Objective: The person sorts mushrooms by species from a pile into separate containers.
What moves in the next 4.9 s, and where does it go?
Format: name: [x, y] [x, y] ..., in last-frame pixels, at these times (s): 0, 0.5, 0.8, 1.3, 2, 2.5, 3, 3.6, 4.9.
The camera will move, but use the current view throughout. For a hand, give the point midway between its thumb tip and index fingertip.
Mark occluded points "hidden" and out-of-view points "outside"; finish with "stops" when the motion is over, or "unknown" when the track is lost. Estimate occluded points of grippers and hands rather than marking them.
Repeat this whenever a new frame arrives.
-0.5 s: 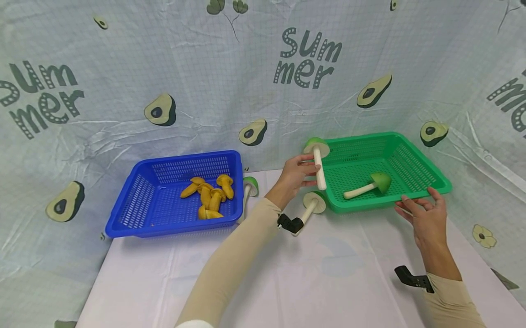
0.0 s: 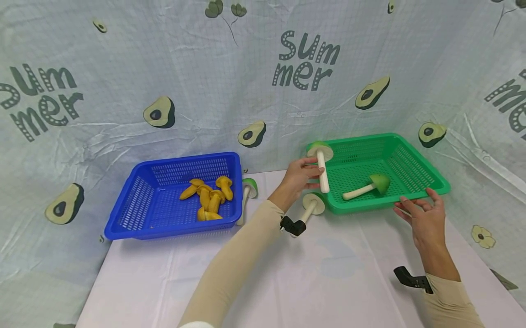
green-capped mushroom with white stem: [321, 163] [330, 166] [355, 179] stops
green-capped mushroom with white stem: [309, 211] [309, 211] [309, 211] [309, 211] [309, 211] [309, 211] [309, 213] [308, 215] [294, 190]
left hand: [319, 164] [321, 166] [317, 167] [302, 174] [294, 190] [299, 199] [301, 206] [304, 215] [291, 191]

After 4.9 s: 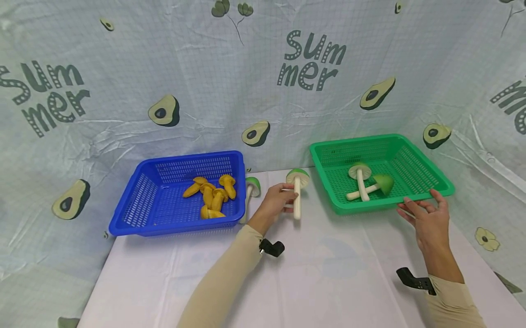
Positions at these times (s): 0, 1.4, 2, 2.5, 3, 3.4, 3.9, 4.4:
green-capped mushroom with white stem: [298, 190] [307, 175] [312, 174] [319, 171] [324, 168] [329, 170] [337, 178] [337, 178]
left hand: [294, 191] [305, 176] [309, 174] [315, 170] [322, 167] [325, 170] [326, 176] [306, 179]

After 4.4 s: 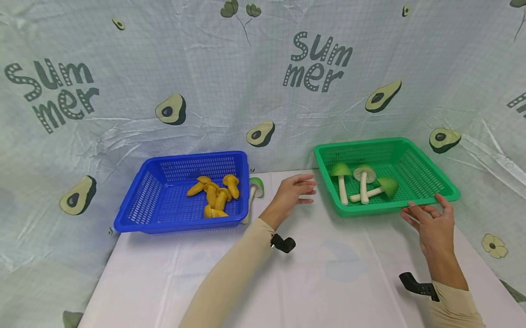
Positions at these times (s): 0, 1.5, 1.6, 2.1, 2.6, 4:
left hand: [310, 181] [277, 193] [277, 194] [273, 202] [261, 210] [261, 203]

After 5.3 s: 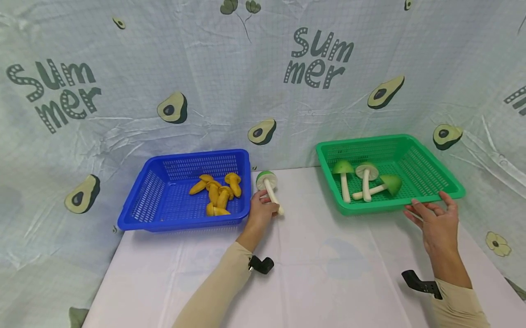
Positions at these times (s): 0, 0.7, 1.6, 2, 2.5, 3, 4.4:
green-capped mushroom with white stem: [270, 190] [285, 177] [311, 167] [320, 165] [328, 164] [334, 166] [346, 184]
left hand: [270, 198] [285, 185] [311, 175] [320, 173] [327, 172] [332, 173] [330, 179]

